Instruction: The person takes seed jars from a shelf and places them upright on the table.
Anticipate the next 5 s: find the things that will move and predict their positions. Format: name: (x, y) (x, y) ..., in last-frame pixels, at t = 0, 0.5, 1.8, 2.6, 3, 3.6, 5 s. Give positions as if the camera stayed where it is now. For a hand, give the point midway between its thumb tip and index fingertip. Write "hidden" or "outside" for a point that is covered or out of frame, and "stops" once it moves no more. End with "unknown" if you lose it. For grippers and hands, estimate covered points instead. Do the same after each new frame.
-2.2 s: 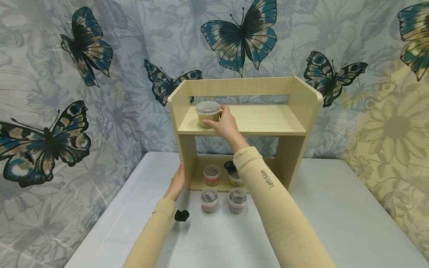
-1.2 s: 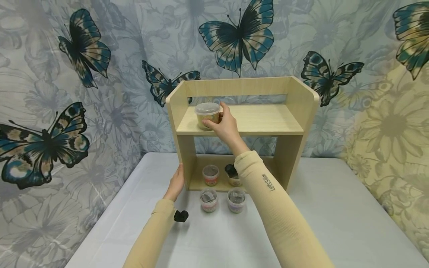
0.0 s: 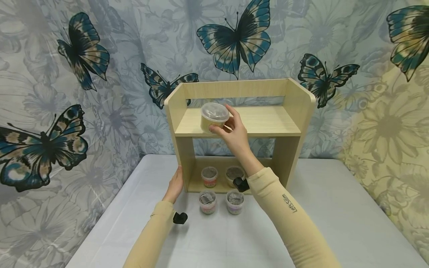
large clear seed jar with yellow label: (214, 118) (216, 138) (239, 173) (257, 186) (260, 194) (261, 198) (263, 201)
right hand: (225, 115) (228, 135) (250, 171) (268, 184) (270, 192) (270, 195) (272, 200)

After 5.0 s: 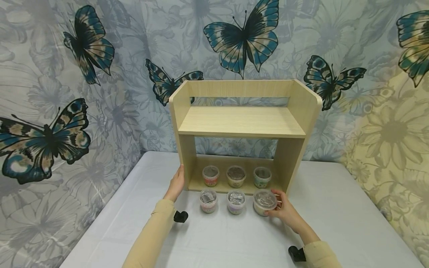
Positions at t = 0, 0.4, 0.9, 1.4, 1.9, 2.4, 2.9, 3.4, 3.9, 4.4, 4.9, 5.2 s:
right hand: (274, 202) (275, 202) (280, 202) (286, 188) (282, 176) (277, 173) (274, 173) (271, 175) unknown

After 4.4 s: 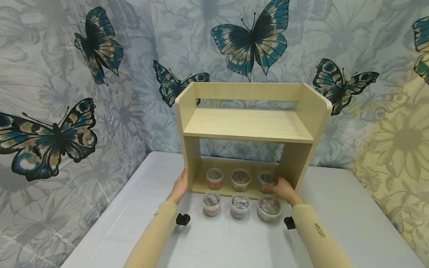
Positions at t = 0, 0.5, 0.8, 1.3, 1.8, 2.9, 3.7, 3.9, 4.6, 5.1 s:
small clear seed jar with green label: (267, 182) (268, 182) (269, 181) (254, 177) (238, 191) (216, 223) (210, 229) stops
right hand: (274, 180) (275, 181) (276, 179) (263, 175) (246, 189) (222, 221) (215, 228) stops

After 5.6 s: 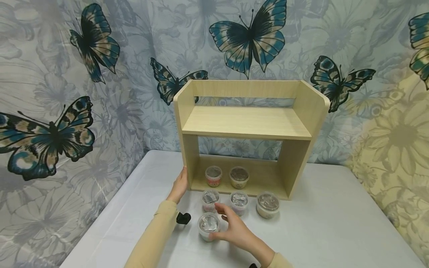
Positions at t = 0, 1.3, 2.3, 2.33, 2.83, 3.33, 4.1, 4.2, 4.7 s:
right hand: (217, 219) (245, 177) stops

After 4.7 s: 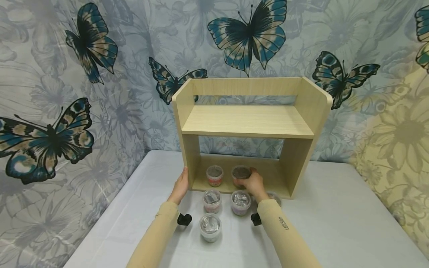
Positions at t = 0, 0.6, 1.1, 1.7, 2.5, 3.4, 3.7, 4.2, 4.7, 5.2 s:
large clear seed jar with beige label: (241, 176) (245, 169) (247, 172) (244, 185) (247, 210) (245, 223) (244, 225) (243, 227) stops
right hand: (249, 175) (252, 167) (256, 169) (256, 184) (257, 208) (254, 221) (253, 222) (252, 226) (251, 231) (251, 233)

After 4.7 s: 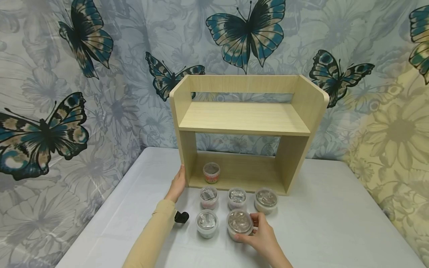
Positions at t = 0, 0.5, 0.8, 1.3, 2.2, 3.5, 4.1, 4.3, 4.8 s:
right hand: (248, 228) (248, 229) (247, 228) (247, 224) (250, 197) (237, 170) (228, 167) (225, 167) (224, 170)

